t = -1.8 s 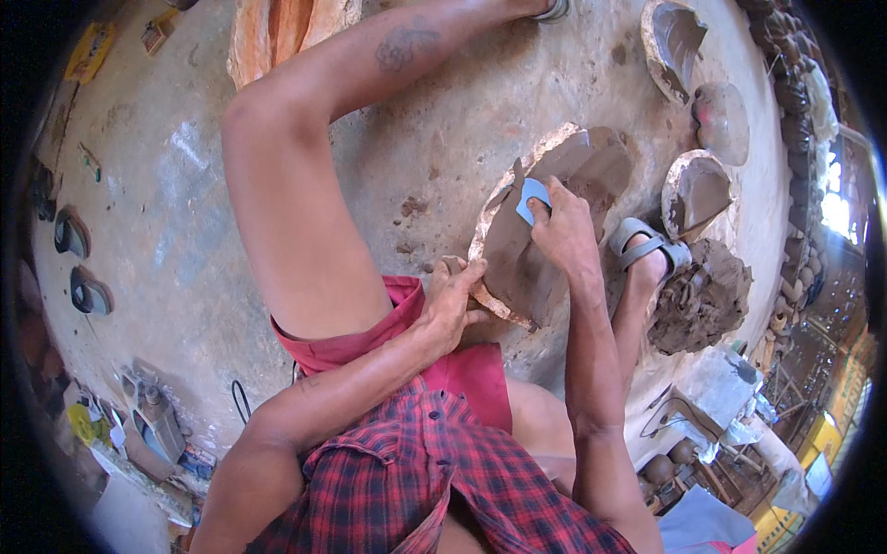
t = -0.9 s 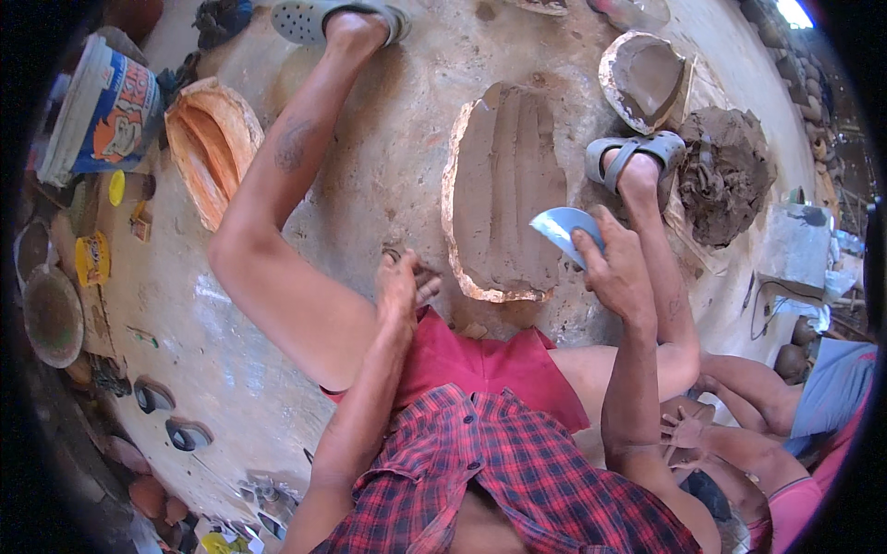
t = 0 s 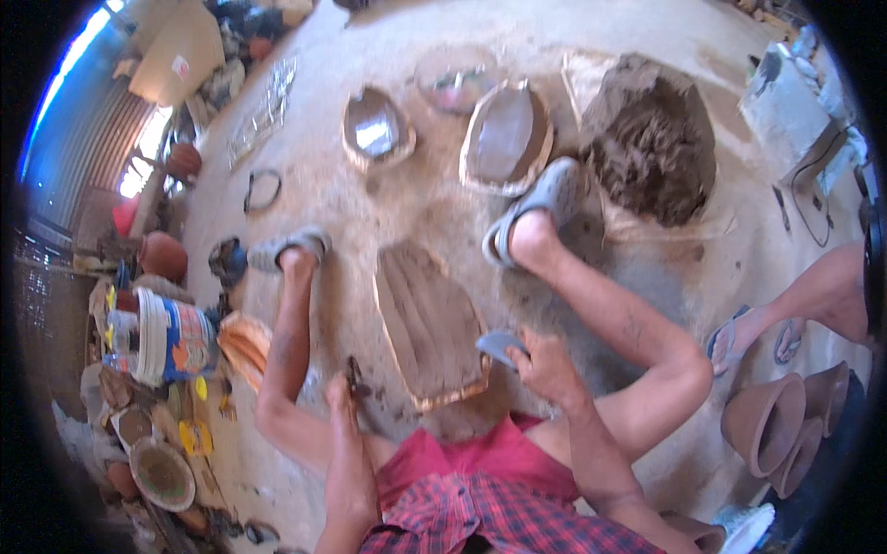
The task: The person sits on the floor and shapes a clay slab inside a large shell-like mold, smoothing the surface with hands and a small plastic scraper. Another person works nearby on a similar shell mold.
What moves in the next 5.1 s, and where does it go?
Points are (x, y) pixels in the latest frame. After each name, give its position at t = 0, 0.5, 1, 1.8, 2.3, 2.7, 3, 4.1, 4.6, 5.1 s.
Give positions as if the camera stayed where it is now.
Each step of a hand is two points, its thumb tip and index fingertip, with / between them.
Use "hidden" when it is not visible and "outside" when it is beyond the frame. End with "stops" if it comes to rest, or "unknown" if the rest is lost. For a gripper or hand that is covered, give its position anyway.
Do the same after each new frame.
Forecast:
large clay-lined shell mold: (430, 325) (430, 325) (430, 325) (433, 325) (429, 336) (434, 339) (438, 343) (417, 325) (419, 333) (409, 337)
blue plastic scraper: (500, 348) (509, 344) (502, 344) (518, 323) (538, 293) (403, 258) (387, 260) (396, 372) (413, 411) (379, 428)
small lump of clay scraps: (353, 374) (355, 367) (351, 343) hidden hidden hidden hidden hidden hidden (414, 409)
left hand: (347, 367)/(348, 367) (367, 368)/(354, 364) (350, 330)/(336, 317) (403, 232)/(397, 240) (351, 348)/(365, 355) (409, 388)/(415, 385) (425, 391)/(426, 379) (407, 394)/(429, 379) (414, 403)/(428, 391) (392, 406)/(407, 403)
right hand: (511, 348)/(518, 342) (515, 346)/(523, 336) (508, 345)/(517, 340) (526, 324)/(531, 327) (545, 292)/(545, 299) (419, 258)/(432, 249) (401, 257)/(413, 242) (409, 364)/(412, 354) (427, 416)/(430, 404) (400, 432)/(404, 419)

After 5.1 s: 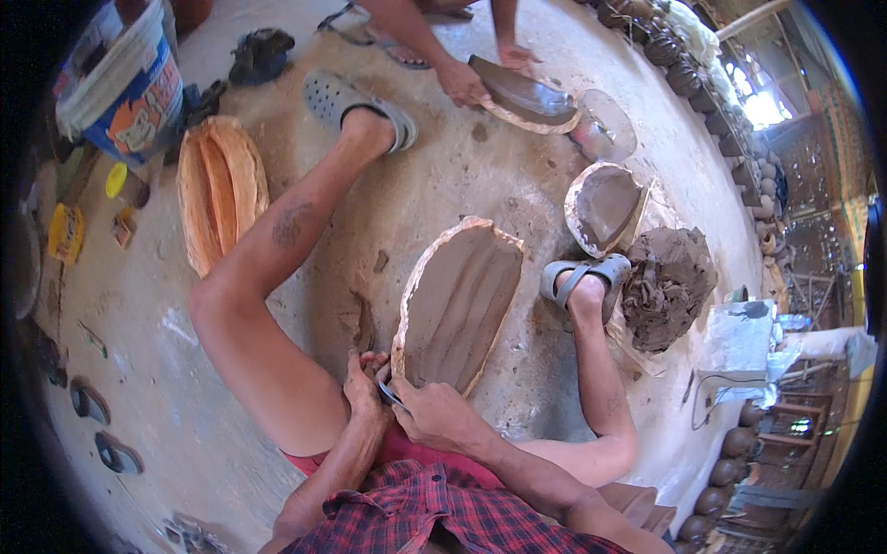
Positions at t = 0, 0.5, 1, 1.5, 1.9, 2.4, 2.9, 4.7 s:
blue plastic scraper: (388, 393) (533, 330) (530, 332) (522, 342) (564, 353) (564, 353) (564, 353) (533, 335)
small lump of clay scraps: (374, 367) (343, 318) (338, 301) (346, 288) (523, 329) (591, 321) hidden hidden
left hand: (349, 349)/(369, 355) (358, 314)/(333, 311) (348, 308)/(340, 296) (358, 277)/(342, 256) (526, 324)/(531, 311) (521, 314)/(514, 264) (381, 304)/(360, 293) (394, 325)/(390, 317)
right hand: (397, 402)/(405, 388) (529, 334)/(530, 340) (527, 337)/(526, 341) (526, 342)/(543, 335) (519, 331)/(529, 297) (615, 316)/(609, 299) (685, 299)/(700, 291) (514, 343)/(531, 327)

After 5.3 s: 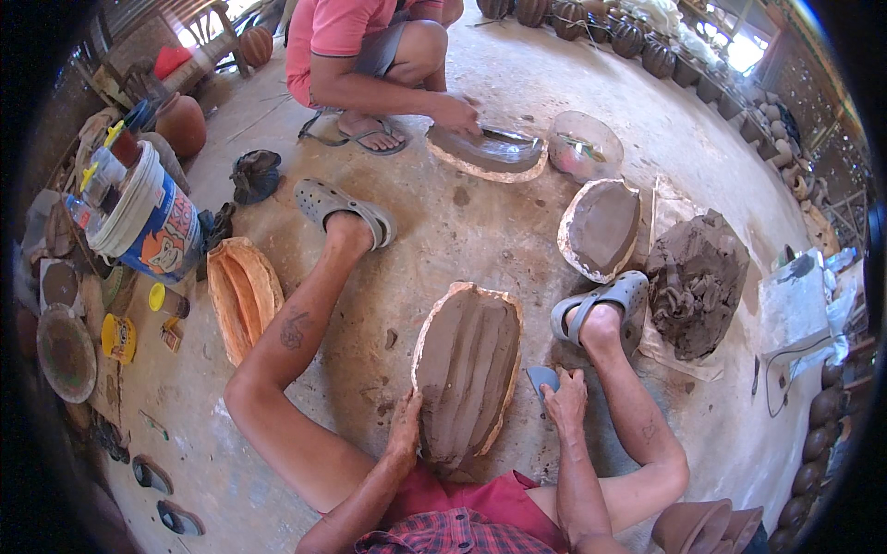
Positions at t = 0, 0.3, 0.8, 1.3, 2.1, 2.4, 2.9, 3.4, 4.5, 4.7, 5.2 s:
blue plastic scraper: (542, 381) (542, 379) (541, 380) (543, 380) (542, 380) (542, 380) (542, 379) (541, 379) (558, 376) stops
left hand: (416, 394)/(420, 386) (417, 393)/(419, 388) (415, 394)/(419, 388) (416, 393)/(423, 387) (416, 395)/(419, 389) (417, 395)/(418, 390) (422, 399)/(417, 391) (443, 414)/(426, 401) (459, 394)/(469, 390) (375, 311)/(366, 299) (402, 326)/(400, 322)

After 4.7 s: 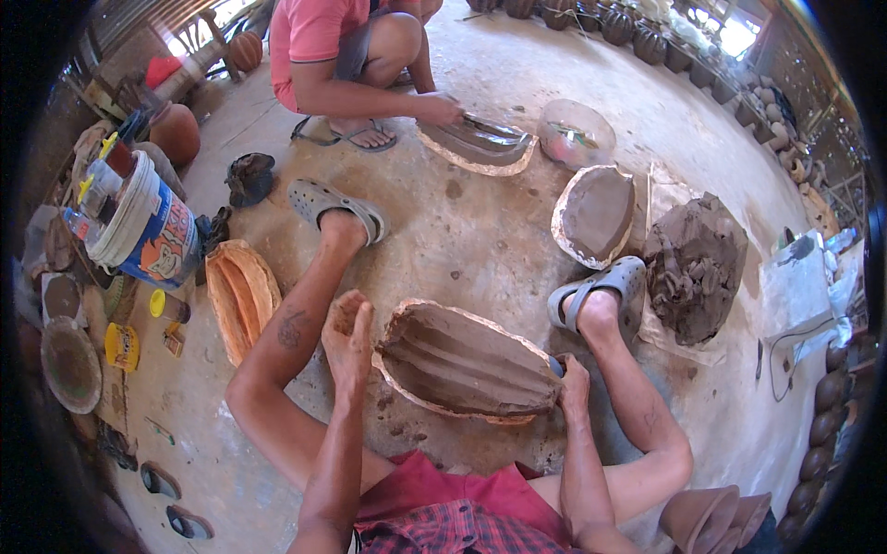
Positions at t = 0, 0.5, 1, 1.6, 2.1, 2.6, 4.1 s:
large clay-lined shell mold: (467, 363) (471, 363) (466, 369) (463, 376) (462, 378) (464, 376) (457, 389)
blue plastic scraper: (556, 366) (556, 366) (560, 367) (581, 344) (575, 317) (524, 306) (369, 349)
left hand: (370, 306)/(361, 294) (398, 319)/(396, 316) (388, 367)/(389, 346) (384, 398)/(378, 388) (407, 417)/(406, 418) (414, 392)/(409, 395) (397, 356)/(404, 355)
right hand: (544, 367)/(557, 358) (552, 365)/(557, 361) (546, 368)/(558, 359) (582, 343)/(591, 335) (580, 312)/(588, 308) (536, 307)/(542, 300) (394, 347)/(392, 328)

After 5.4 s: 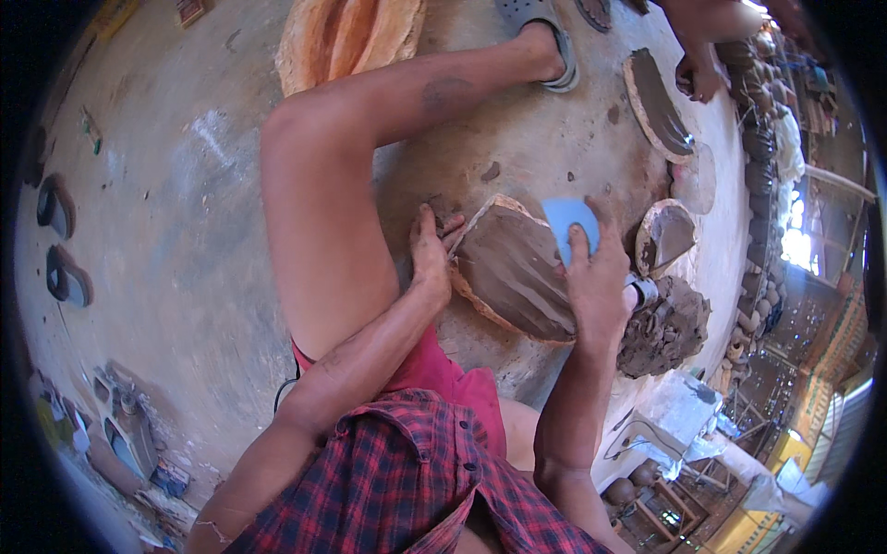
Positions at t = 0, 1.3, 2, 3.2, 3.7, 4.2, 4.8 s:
large clay-lined shell mold: (513, 270) (533, 276) (533, 276) (478, 249) (486, 259) stops
blue plastic scraper: (570, 226) (525, 361) (600, 397) (512, 352) (538, 355) (547, 337) (557, 342)
wad of trimmed clay: (443, 212) (416, 207) (618, 311) hidden hidden hidden hidden
left hand: (422, 205)/(433, 211) (397, 177)/(398, 180) (612, 298)/(614, 273) (475, 178)/(466, 184) (441, 232)/(449, 230) (462, 265)/(431, 239) (466, 291)/(439, 251)
right hand: (578, 227)/(587, 202) (530, 355)/(532, 345) (610, 322)/(632, 303) (529, 344)/(555, 339) (543, 349)/(552, 345) (557, 338)/(559, 331) (587, 317)/(576, 333)

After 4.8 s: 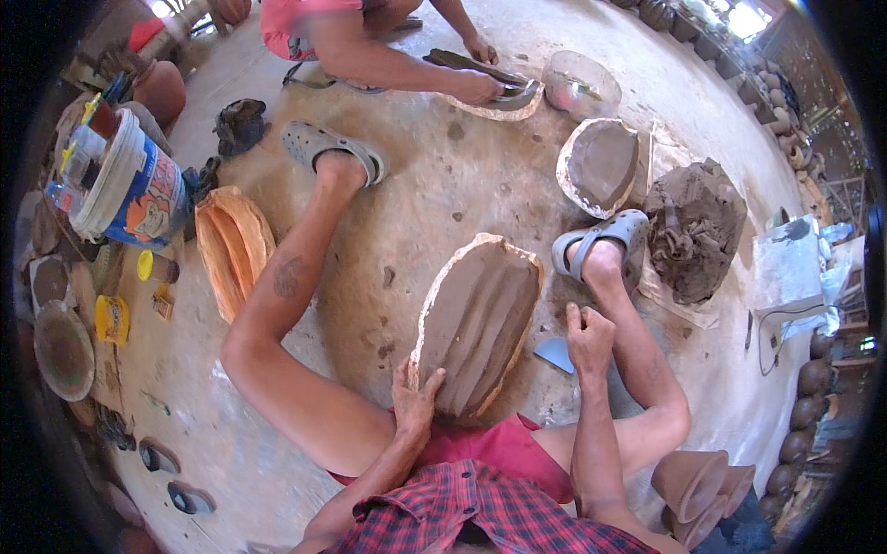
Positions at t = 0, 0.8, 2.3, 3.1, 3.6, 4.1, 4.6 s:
large clay-lined shell mold: (477, 327) (473, 324) (494, 323) (496, 323) (510, 314) (504, 316) (503, 312)
left hand: (443, 371)/(413, 353) (375, 320)/(403, 316) (397, 336)/(414, 332) (417, 349)/(441, 349) (436, 351)/(460, 353) (414, 343)/(440, 343) (398, 342)/(425, 332)
right hand: (572, 308)/(578, 327) (543, 332)/(537, 299) (519, 332)/(509, 279) (510, 283)/(515, 276) (482, 326)/(483, 319) (505, 288)/(499, 256) (475, 374)/(441, 335)

